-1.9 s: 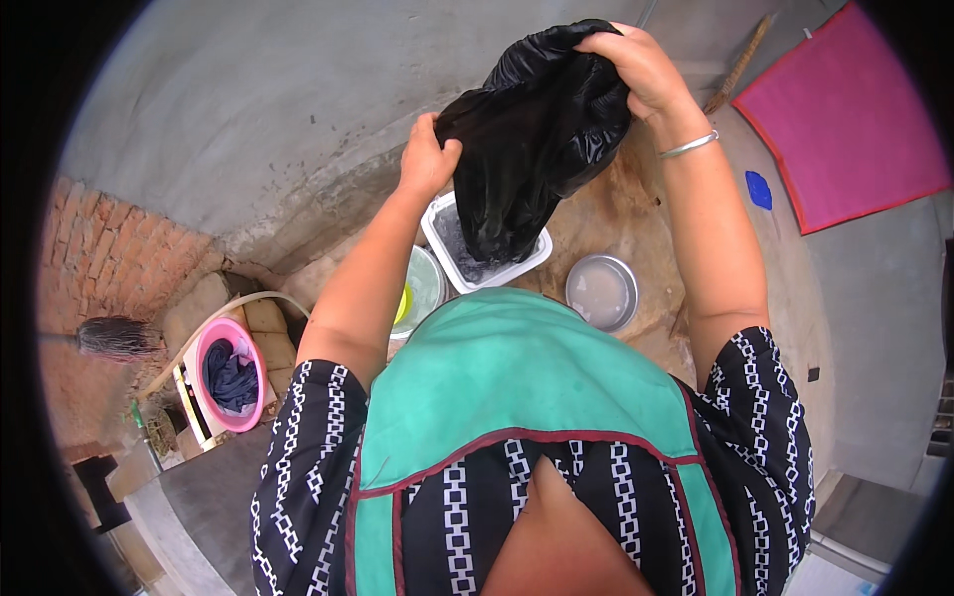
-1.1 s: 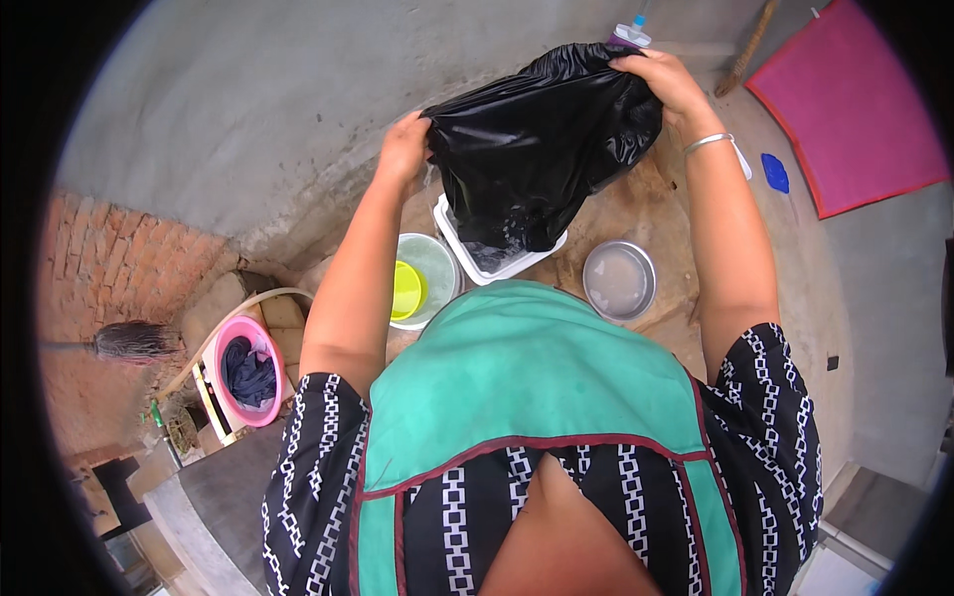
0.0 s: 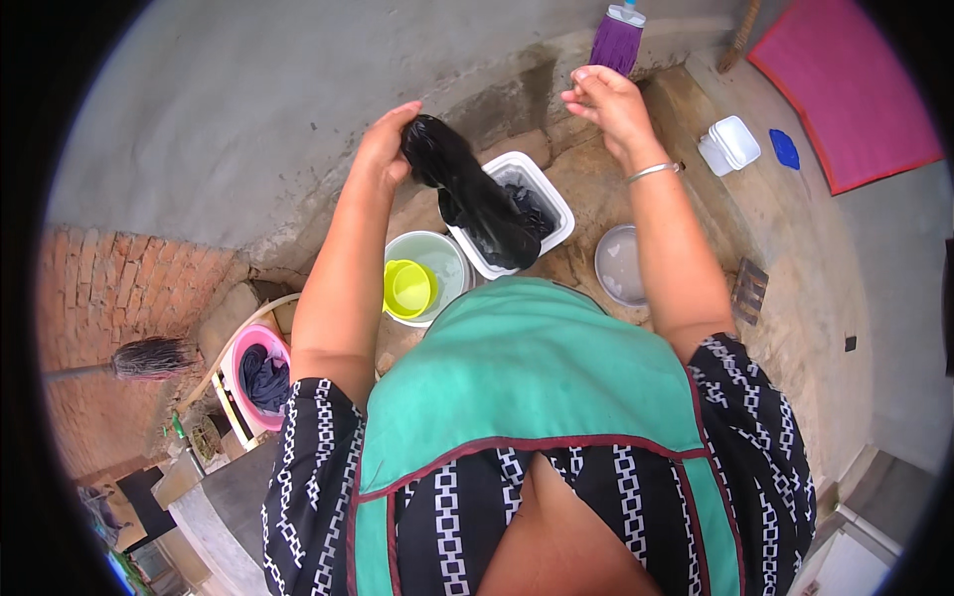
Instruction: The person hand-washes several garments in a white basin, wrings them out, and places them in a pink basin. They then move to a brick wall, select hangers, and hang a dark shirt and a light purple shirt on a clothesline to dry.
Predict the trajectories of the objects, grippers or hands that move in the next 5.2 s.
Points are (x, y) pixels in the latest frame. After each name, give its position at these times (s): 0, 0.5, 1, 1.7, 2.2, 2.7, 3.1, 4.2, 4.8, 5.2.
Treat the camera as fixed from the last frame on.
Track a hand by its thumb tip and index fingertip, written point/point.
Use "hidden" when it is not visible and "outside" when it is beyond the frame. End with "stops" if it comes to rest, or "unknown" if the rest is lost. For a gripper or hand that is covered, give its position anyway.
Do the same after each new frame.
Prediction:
large black garment: (470, 191) (470, 174) (502, 152) (460, 167) (459, 190) (504, 102) (526, 123) (486, 126) (544, 124) (543, 107)
left hand: (418, 105)/(424, 102) (429, 129)/(431, 95) (455, 145)/(462, 89) (444, 99)/(464, 60) (483, 141)/(496, 72) (471, 166)/(526, 152) (463, 148)/(484, 120) (394, 125)/(369, 71) (505, 35)/(517, 34) (531, 47)/(540, 48)
right hand: (576, 76)/(566, 77) (493, 125)/(492, 132) (520, 84)/(511, 93) (543, 107)/(532, 100) (471, 179)/(456, 178) (534, 12)/outside (542, 38)/(520, 29) (436, 10)/(428, 20) (643, 124)/(646, 113) (524, 193)/(566, 149)

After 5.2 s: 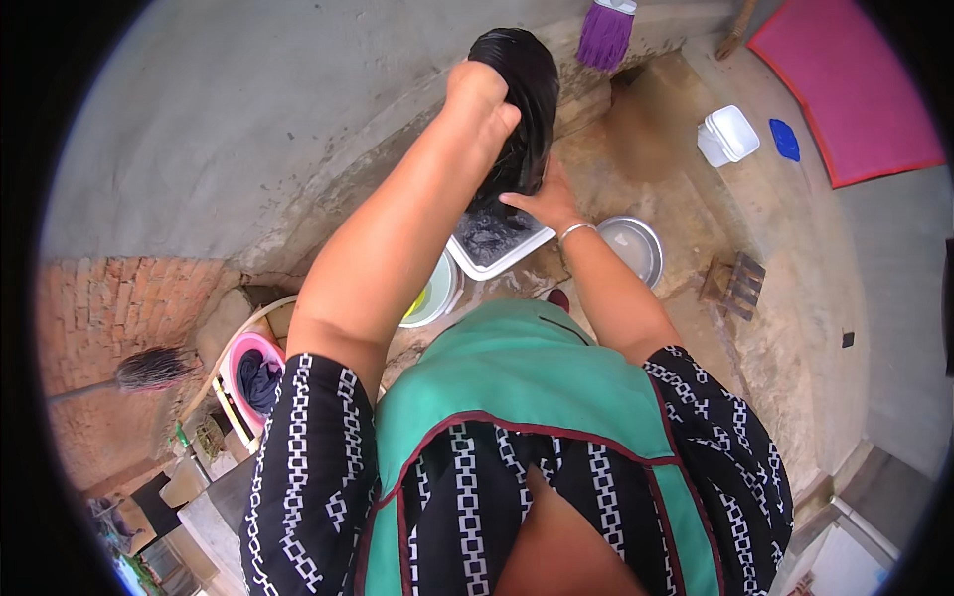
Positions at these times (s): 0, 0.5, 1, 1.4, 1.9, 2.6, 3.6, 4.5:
large black garment: (522, 112) (486, 141) (484, 194) (505, 221) (479, 191) (495, 227) (498, 173) (514, 214)
left hand: (504, 51)/(515, 51) (408, 214)/(421, 224) (458, 165)/(490, 162) (518, 189)/(531, 192) (479, 189)/(464, 164) (503, 196)/(523, 205) (563, 222)/(562, 216) (589, 230)/(598, 223)
right hand: (506, 200)/(551, 152) (534, 96)/(511, 93) (549, 184)/(545, 169) (490, 160)/(482, 143) (475, 175)/(482, 164) (502, 270)/(487, 270) (475, 148)/(473, 165) (484, 206)/(492, 201)

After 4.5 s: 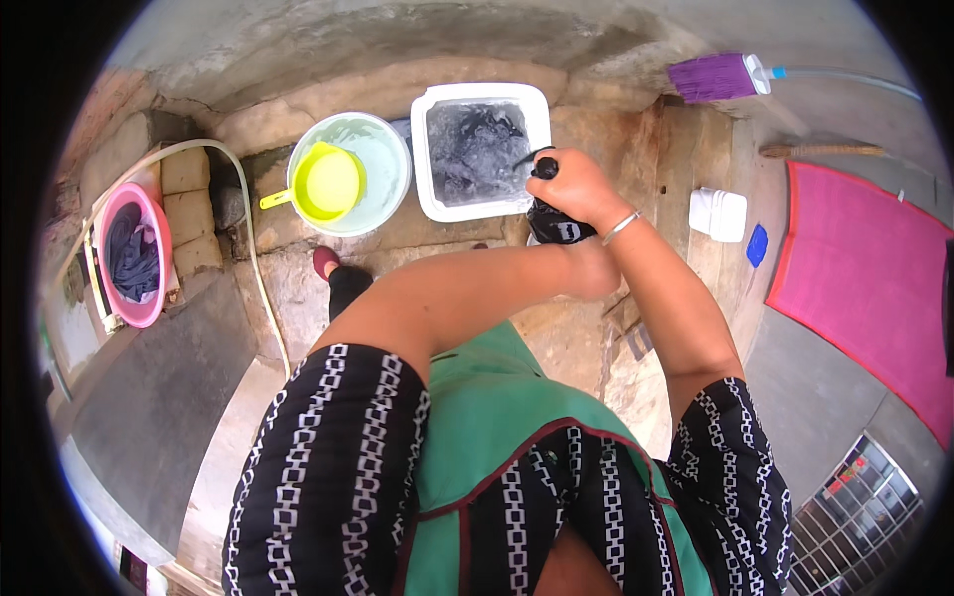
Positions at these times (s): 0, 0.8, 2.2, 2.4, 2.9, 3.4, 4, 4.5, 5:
large black garment: (558, 213) (114, 272) (124, 258) stops
dark gray garment: (477, 149) hidden (486, 136) (545, 118) (580, 114) (545, 157) (533, 150) (584, 147) (511, 158)
left hand: (618, 278)/(629, 276) (62, 302)/(56, 304) (434, 206)/(427, 190) (479, 188)/(452, 145) (546, 71)/(560, 74) (553, 122)/(535, 118) (532, 121)/(570, 123) (589, 144)/(600, 124) (487, 134)/(501, 135)
right hand: (534, 184)/(543, 181) (102, 269)/(126, 239) (513, 137)/(511, 135) (591, 114)/(582, 104) (655, 196)/(651, 181) (550, 116)/(546, 97) (538, 172)/(570, 150) (615, 137)/(593, 121) (553, 129)/(536, 127)

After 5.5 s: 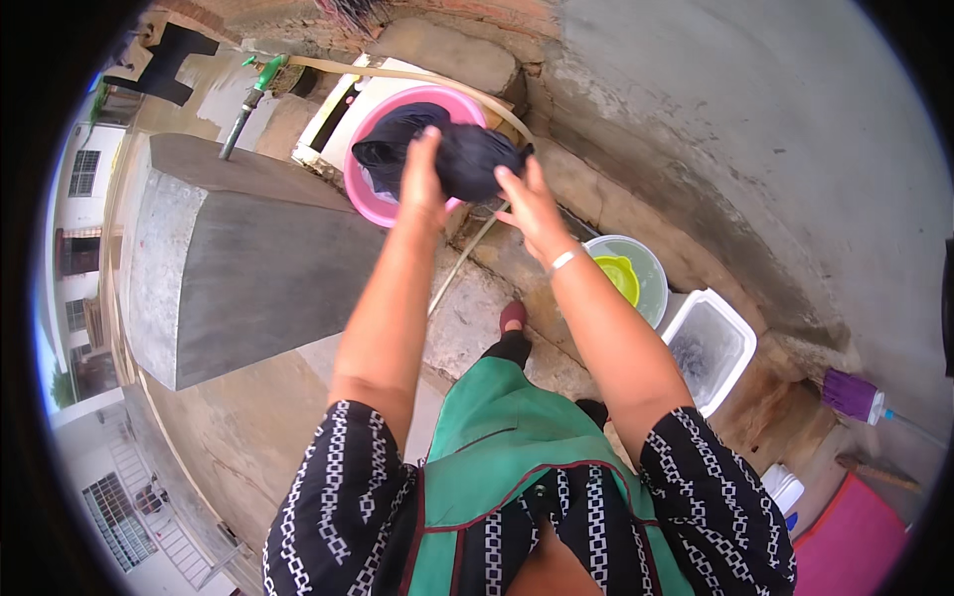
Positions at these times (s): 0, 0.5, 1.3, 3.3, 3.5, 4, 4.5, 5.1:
large black garment: (394, 142) (394, 142) (394, 142) (394, 142) (394, 142) (412, 151) (431, 230) (288, 390)
dark gray garment: (474, 159) (450, 136) (450, 136) (450, 136) (450, 136) (460, 125) (508, 197) (306, 351)
small dark patterned garment: (692, 358) (692, 358) (709, 360) (559, 228) (482, 171) (460, 179) (509, 274) (334, 399)
pink plastic basin: (416, 155) (416, 155) (416, 155) (416, 155) (416, 155) (436, 153) (467, 241) (301, 388)
left hand: (434, 133)/(441, 130) (634, 334)/(633, 333) (668, 360)/(664, 357) (525, 192)/(534, 189) (440, 150)/(446, 143) (384, 173)/(379, 170) (409, 247)/(414, 237) (289, 409)/(288, 403)
right hand: (500, 169)/(519, 156) (650, 351)/(648, 345) (712, 369)/(712, 368) (578, 215)/(597, 189) (505, 162)/(525, 139) (506, 176)/(512, 170) (574, 289)/(579, 273) (363, 392)/(363, 383)

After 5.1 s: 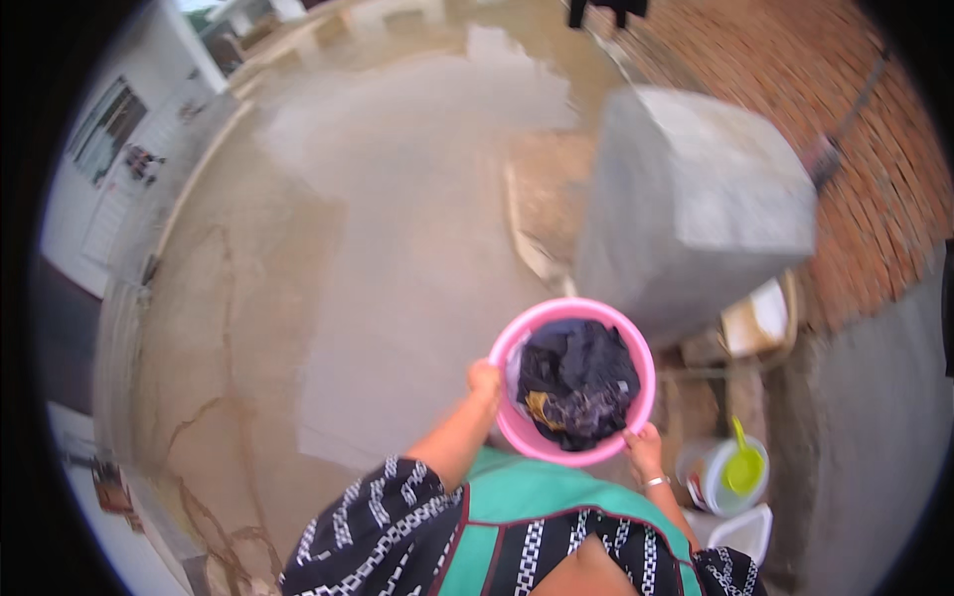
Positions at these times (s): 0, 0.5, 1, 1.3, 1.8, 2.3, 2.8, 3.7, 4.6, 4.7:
large black garment: (543, 367) (409, 246) (375, 174) (398, 120) (483, 70) (537, 102) (554, 126) hidden hidden hidden
dark gray garment: (595, 358) (454, 217) (410, 155) (437, 110) (514, 83) (555, 125) (568, 149) hidden hidden hidden
small dark patterned garment: (578, 411) (461, 270) (411, 184) (422, 138) (483, 96) (523, 123) (537, 145) hidden hidden hidden
pink plastic basin: (571, 381) (438, 242) (397, 165) (416, 120) (490, 78) (539, 106) (555, 128) (568, 124) stops
left hand: (492, 370)/(494, 363) (380, 269)/(379, 261) (361, 196)/(363, 190) (384, 129)/(389, 124) (469, 77)/(473, 76) (525, 98)/(528, 100) (541, 117)/(546, 118) (642, 23)/(654, 24) outside outside
right hand: (621, 430)/(627, 425) (510, 267)/(514, 260) (444, 170)/(447, 166) (448, 134)/(453, 131) (499, 105)/(504, 103) (522, 141)/(527, 141) (530, 163)/(538, 168) (631, 17)/(643, 21) unknown

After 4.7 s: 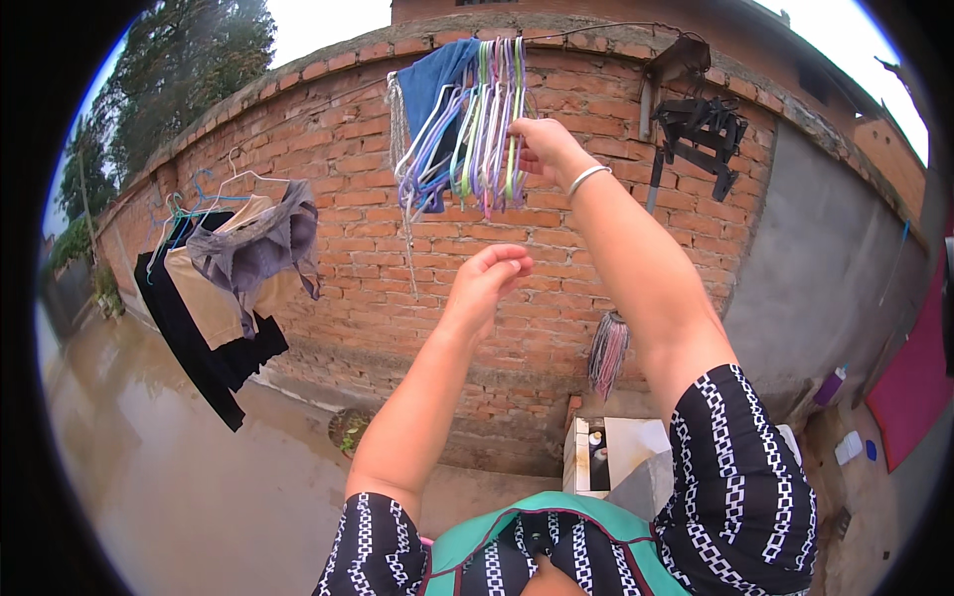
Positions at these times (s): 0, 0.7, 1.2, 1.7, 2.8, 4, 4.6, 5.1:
bunch of pastel hangers: (511, 122) (520, 125) (577, 157) (541, 497) (279, 565) (147, 391) (120, 282) (127, 233)
left hand: (519, 263)/(525, 251) (497, 277)/(504, 266) (481, 325)/(489, 315) (511, 499)/(519, 494) (282, 559)/(286, 562) (153, 394)/(158, 392) (122, 295)/(126, 287) (127, 243)/(131, 235)
right hand: (511, 122)/(506, 131) (512, 122)/(509, 130) (576, 173)/(574, 181) (543, 514)/(538, 515) (310, 589)/(309, 588) (153, 407)/(154, 410) (124, 286)/(124, 289) (129, 234)/(129, 235)

